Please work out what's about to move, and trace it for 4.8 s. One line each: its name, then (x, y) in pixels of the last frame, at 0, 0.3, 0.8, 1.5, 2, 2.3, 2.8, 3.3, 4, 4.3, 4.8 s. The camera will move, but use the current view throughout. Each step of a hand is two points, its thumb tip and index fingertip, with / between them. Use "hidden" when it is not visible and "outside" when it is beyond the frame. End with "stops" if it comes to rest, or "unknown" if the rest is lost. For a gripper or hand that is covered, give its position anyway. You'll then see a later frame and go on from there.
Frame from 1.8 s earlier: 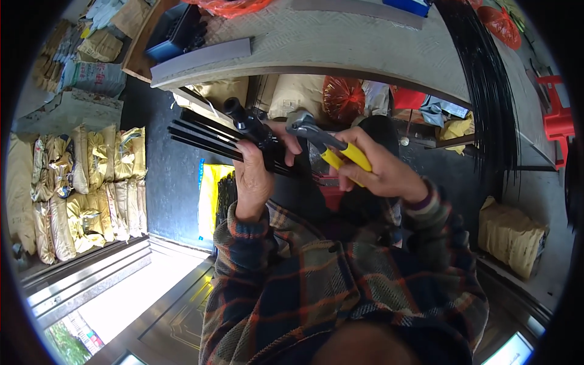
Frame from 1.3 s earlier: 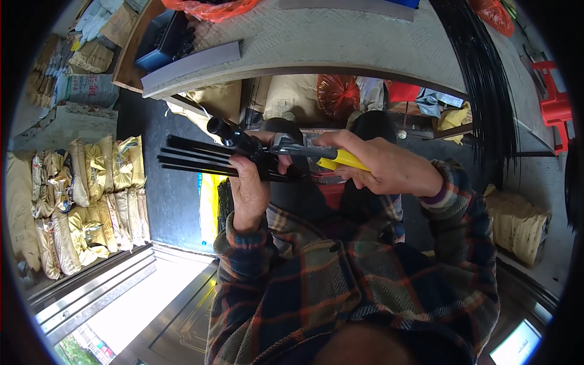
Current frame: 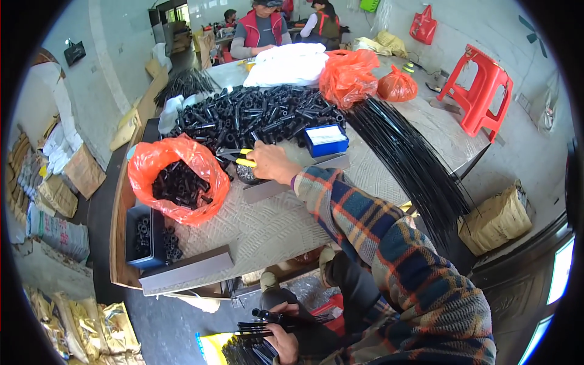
yellow-handled pincers: (240, 157) (264, 198) (349, 275) (346, 299) (363, 286) (358, 287) (354, 292) (350, 309) (351, 306) (346, 313) (366, 313)
black umbrella rib assembly with runner: (274, 324) (272, 335) (318, 338) (314, 324) (315, 328) (306, 326) (302, 333) (304, 343) (309, 345) (301, 349) (311, 355)
left hand: (262, 325)/(278, 308) (265, 333)/(280, 310) (322, 331)/(334, 317) (314, 320)/(324, 310) (315, 326)/(321, 313) (306, 324)/(309, 313) (300, 333)/(307, 322) (304, 341)/(316, 318) (320, 345)/(317, 312) (310, 351)/(314, 314) (319, 356)/(328, 328)
right hand: (257, 169)/(254, 161) (277, 225)/(274, 218) (339, 314)/(337, 313) (348, 307)/(347, 300) (348, 323)/(348, 319) (345, 322)/(345, 316) (342, 329)/(343, 325) (372, 293)/(362, 291) (369, 288)/(358, 282) (365, 300)/(353, 297) (384, 309)/(373, 306)

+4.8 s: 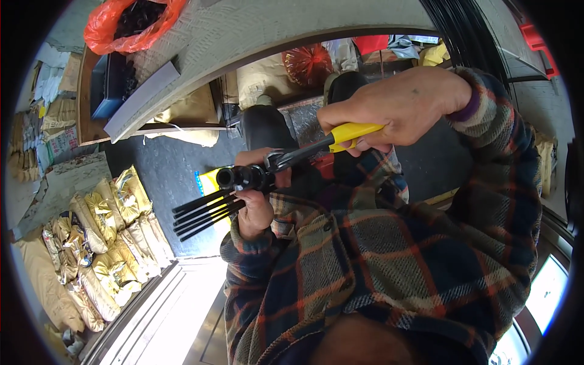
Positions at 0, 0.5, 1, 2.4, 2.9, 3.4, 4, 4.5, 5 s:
yellow-handled pincers: (324, 144) outside outside stops
black umbrella rib assembly with runner: (233, 194) (243, 173) (376, 82) (238, 180) (215, 169) (210, 145) (299, 76) (290, 87) (297, 104)
round black plastic notch cap: hidden hidden hidden hidden hidden (140, 51) (282, 30) (270, 45) (285, 57)
left hand: (235, 199)/(273, 157) (251, 164)/(246, 141) (263, 124)/(280, 117) (241, 198)/(236, 177) (216, 182)/(225, 157) (232, 145)/(206, 122) (313, 73)/(284, 44) (302, 71)/(275, 50) (288, 91)/(267, 59)
right hand: (361, 150)/(345, 138) (314, 25)/(316, 1) (379, 83)/(353, 81) (253, 171)/(244, 157) (146, 78)/(139, 74) (153, 54)/(132, 49) (305, 31)/(277, 23) (303, 50)/(292, 36) (299, 66)/(287, 52)

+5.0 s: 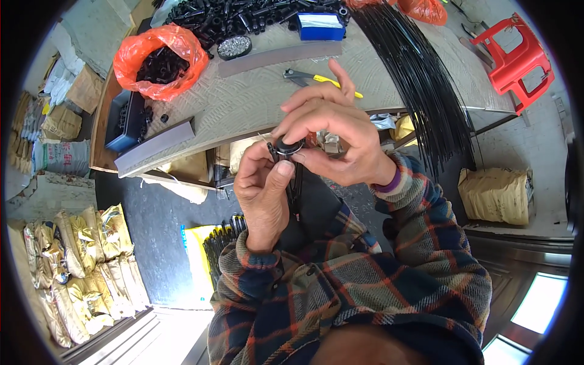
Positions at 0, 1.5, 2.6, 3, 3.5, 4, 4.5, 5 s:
yellow-handled pincers: (319, 80) (319, 80) (319, 80) (319, 80) (313, 83) (304, 177) (302, 206) (316, 224)
black umbrella rib assembly with runner: (294, 178) (265, 232) (257, 236) (272, 239) (266, 230) (250, 233) (254, 239) (271, 247)
round black plastic notch cap: (289, 144) (247, 225) (243, 240) (260, 240) (259, 227) (242, 228) (248, 234) (264, 247)
left hand: (288, 168)/(275, 143) (242, 235)/(246, 215) (259, 241)/(249, 219) (287, 246)/(275, 225) (254, 245)/(273, 213) (239, 241)/(262, 220) (248, 245)/(257, 213) (300, 267)/(284, 224)
right hand: (298, 152)/(292, 144) (267, 229)/(265, 205) (268, 230)/(263, 219) (278, 230)/(273, 223) (317, 93)/(328, 85) (309, 175)/(296, 163) (313, 194)/(316, 192) (350, 238)/(327, 216)

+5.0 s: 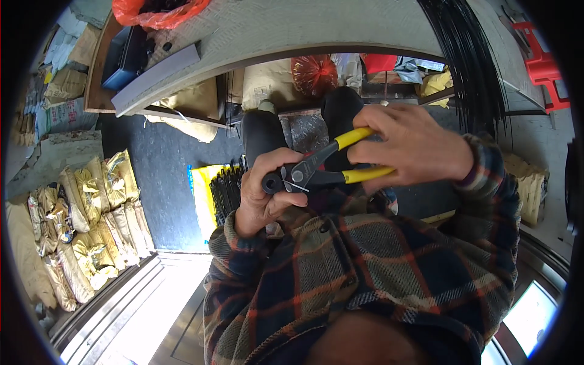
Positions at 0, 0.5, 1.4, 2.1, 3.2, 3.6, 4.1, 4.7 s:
yellow-handled pincers: (338, 162) (358, 172) (333, 139) outside outside (265, 43) (286, 73) (298, 83)
black umbrella rib assembly with runner: (280, 184) (298, 189) (280, 165) (264, 135) (211, 119) (243, 129) (260, 156) (251, 164)
round black plastic notch cap: (272, 183) (292, 187) (274, 165) (260, 135) (208, 116) (238, 124) (254, 151) (245, 159)
left hand: (313, 212)/(299, 156) (319, 220)/(322, 156) (310, 181)/(297, 136) (247, 148)/(269, 117) (193, 114)/(239, 96) (212, 134)/(256, 108) (231, 170)/(266, 129) (230, 179)/(260, 135)
right hand: (376, 185)/(353, 152) (386, 184)/(364, 160) (360, 142)/(347, 126) outside outside/(254, 7) (253, 115)/(258, 110) (274, 152)/(275, 132) (256, 164)/(259, 149)

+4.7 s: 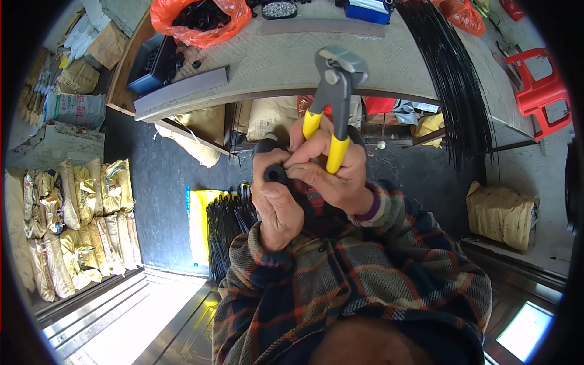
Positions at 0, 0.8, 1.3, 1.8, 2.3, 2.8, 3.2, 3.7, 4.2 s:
yellow-handled pincers: (329, 117) (318, 146) (320, 142) (333, 161) (348, 161) (373, 59) (388, 59) stops
black umbrella rib assembly with runner: (279, 180) (265, 176) (267, 177) (267, 176) (284, 176) (167, 241) (227, 229) hidden hidden
round black plastic notch cap: (275, 174) (258, 173) (261, 175) (261, 173) (278, 174) (97, 337) hidden hidden hidden
left hand: (265, 187)/(286, 157) (243, 182)/(273, 155) (250, 182)/(274, 151) (247, 183)/(284, 154) (276, 183)/(299, 156) (109, 357)/(92, 320) (206, 208)/(205, 203) (291, 181)/(282, 165) (295, 178)/(292, 174)
right hand: (285, 180)/(290, 167) (347, 137)/(331, 118) (360, 130)/(345, 109) (362, 172)/(345, 166) (379, 175)/(360, 162) (382, 64)/(383, 50) (424, 77)/(426, 70) (425, 59)/(435, 59) (435, 53)/(437, 59)

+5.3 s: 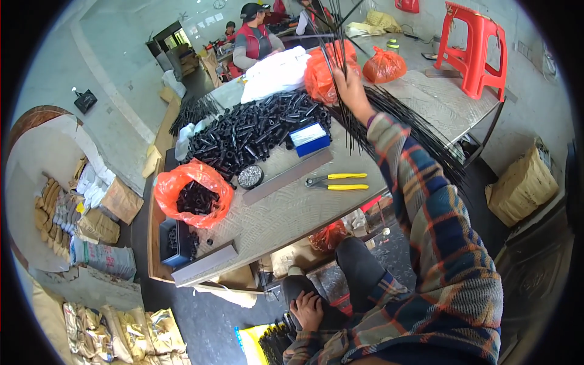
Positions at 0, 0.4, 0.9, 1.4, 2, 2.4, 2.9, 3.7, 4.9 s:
bunch of loose black umbrella ribs: (341, 73) (316, 86) (298, 160) (288, 187) (283, 184) (289, 187) (277, 223) (276, 215) (288, 217)
left hand: (318, 300)/(316, 298) (350, 249)/(351, 237) (280, 133)/(298, 139) (261, 149)/(270, 144) (277, 167)/(280, 144) (277, 165)/(285, 148) (264, 188)/(253, 175) (281, 210)/(274, 189) (303, 242)/(297, 211)
right hand: (332, 70)/(333, 74) (307, 92)/(313, 93) (308, 184)/(305, 168) (305, 209)/(301, 209) (297, 188)/(292, 194) (302, 188)/(293, 189) (313, 252)/(301, 256) (337, 248)/(324, 257) (321, 253)/(321, 246)

